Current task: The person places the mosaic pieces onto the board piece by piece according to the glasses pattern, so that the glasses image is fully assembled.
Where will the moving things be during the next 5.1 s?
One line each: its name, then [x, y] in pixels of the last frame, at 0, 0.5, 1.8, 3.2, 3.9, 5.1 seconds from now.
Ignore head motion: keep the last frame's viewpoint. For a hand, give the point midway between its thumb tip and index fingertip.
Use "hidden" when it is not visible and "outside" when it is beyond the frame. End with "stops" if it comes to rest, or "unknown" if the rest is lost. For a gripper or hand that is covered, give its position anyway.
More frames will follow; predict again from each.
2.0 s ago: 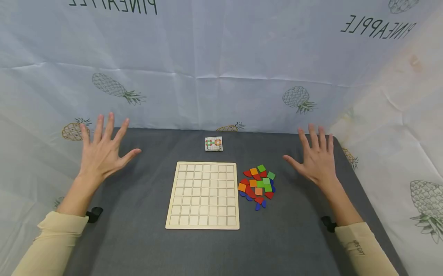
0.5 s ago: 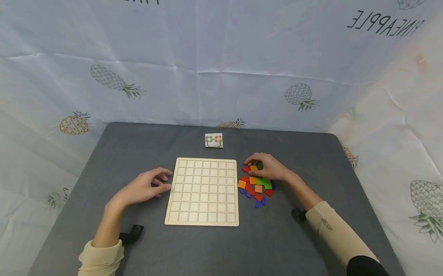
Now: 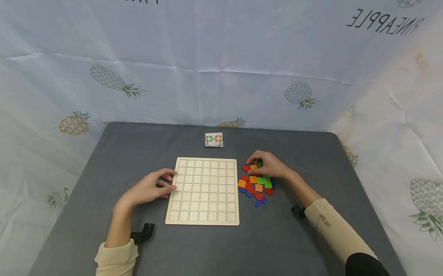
red quarter-circle tile: [246, 168] [245, 166] [233, 170] [230, 171] stops
right hand: [247, 171] [246, 169] [233, 170] [229, 173] [240, 184] [243, 186]

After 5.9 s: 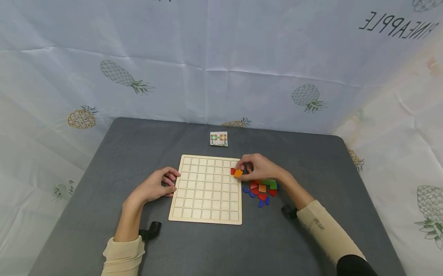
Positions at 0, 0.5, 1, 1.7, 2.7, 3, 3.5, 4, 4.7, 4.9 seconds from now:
orange square tile: [238, 173] [227, 170] stops
red quarter-circle tile: [249, 178] [249, 178] [249, 178] [249, 178] [249, 174] [249, 172] [239, 167] [224, 169] [219, 170] [218, 170]
right hand: [238, 177] [226, 172] [226, 173] [249, 176] [249, 177] [248, 176] [237, 171] [222, 172] stops

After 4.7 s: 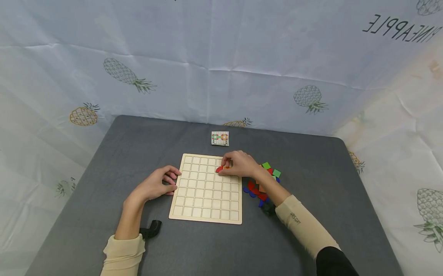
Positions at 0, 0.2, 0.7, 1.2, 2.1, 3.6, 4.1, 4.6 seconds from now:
orange square tile: [259, 181] [259, 181] [259, 181] [259, 181] [257, 178] [244, 174] [223, 176] [218, 177]
right hand: [220, 172] [220, 172] [225, 172] [248, 176] [257, 181] [243, 178] [222, 179] [216, 179]

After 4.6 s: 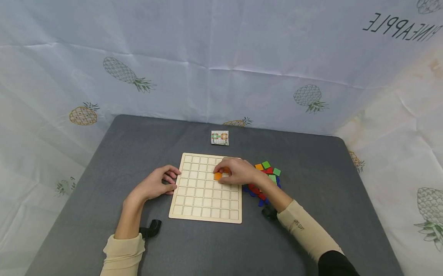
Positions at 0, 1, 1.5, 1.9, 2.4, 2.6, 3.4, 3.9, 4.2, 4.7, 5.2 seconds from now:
red quarter-circle tile: [269, 171] [269, 171] [269, 171] [269, 171] [270, 169] [270, 169] [270, 168] [258, 168] [244, 169] [223, 177] [219, 184]
right hand: [216, 179] [239, 171] [261, 169] [269, 172] [271, 172] [273, 171] [273, 171] [258, 171] [246, 173] [224, 179] [217, 186]

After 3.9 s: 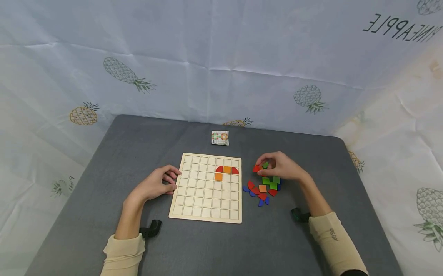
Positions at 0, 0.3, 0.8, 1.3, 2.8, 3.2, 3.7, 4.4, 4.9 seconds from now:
red quarter-circle tile: [258, 168] [244, 170] [223, 178] [219, 184] stops
right hand: [258, 172] [246, 173] [224, 180] [217, 186] [239, 185] [252, 181] [257, 173] stops

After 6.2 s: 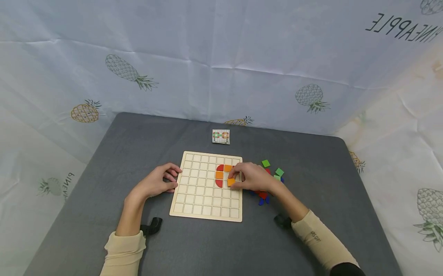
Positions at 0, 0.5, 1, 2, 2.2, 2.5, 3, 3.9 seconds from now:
red quarter-circle tile: [268, 171] [268, 171] [268, 171] [268, 171] [267, 171] [267, 171] [267, 171] [248, 178]
right hand: [229, 186] [225, 188] [230, 186] [266, 172] [267, 173] [268, 174] [269, 174] [248, 182]

